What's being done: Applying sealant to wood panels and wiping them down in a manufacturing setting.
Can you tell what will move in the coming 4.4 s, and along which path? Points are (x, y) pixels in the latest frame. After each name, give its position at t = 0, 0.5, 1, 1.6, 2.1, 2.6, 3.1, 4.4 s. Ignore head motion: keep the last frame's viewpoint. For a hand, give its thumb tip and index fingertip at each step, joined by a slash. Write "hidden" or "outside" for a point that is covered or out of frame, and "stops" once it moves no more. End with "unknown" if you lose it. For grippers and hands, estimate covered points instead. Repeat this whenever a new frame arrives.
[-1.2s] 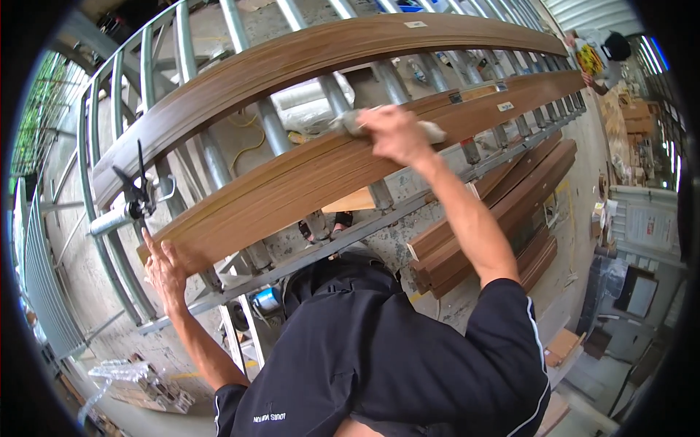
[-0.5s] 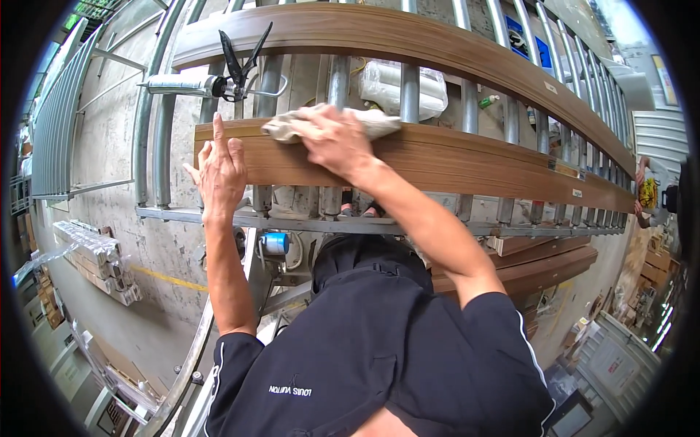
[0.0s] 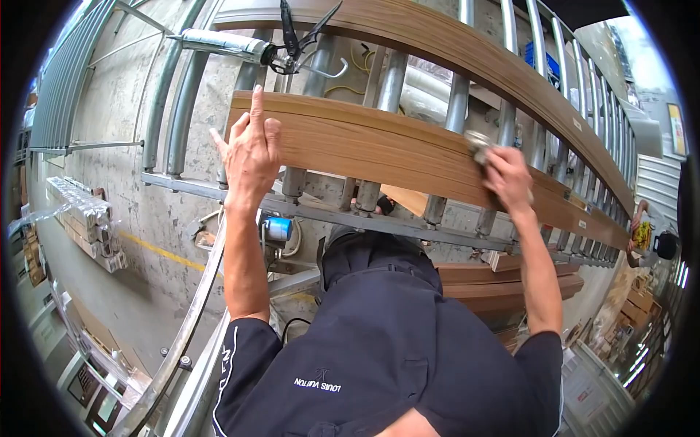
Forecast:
off-white wiping rag: (487, 162) (373, 140) (546, 205) (575, 226) (592, 231) (602, 232) (588, 207) (592, 212)
left hand: (272, 122)/(255, 89) (229, 153)/(208, 131) (470, 150)/(480, 127) (528, 214)/(541, 184) (525, 214)/(536, 183) (529, 215)/(537, 185) (525, 215)/(536, 185) (522, 214)/(533, 183)
right hand: (491, 166)/(488, 151) (342, 146)/(338, 139) (538, 219)/(546, 212) (574, 241)/(582, 229) (596, 231)/(596, 224) (607, 232)/(609, 228) (587, 212)/(588, 205) (586, 223)/(592, 209)

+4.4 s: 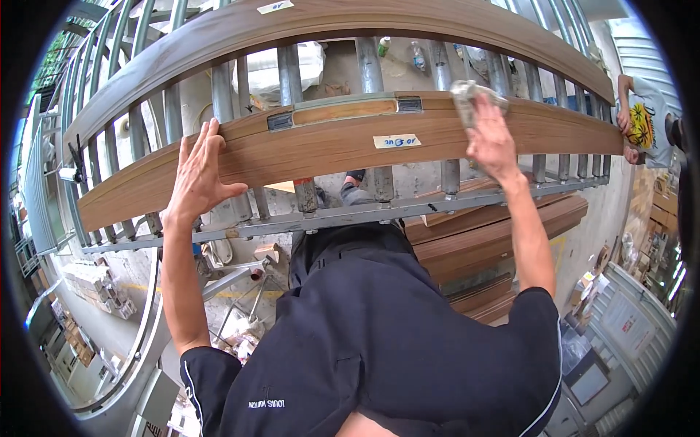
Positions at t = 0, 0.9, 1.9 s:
off-white wiping rag: (475, 107) (451, 136) (364, 168)
right hand: (473, 131)/(470, 102) (430, 171)/(446, 136) (370, 198)/(364, 178)

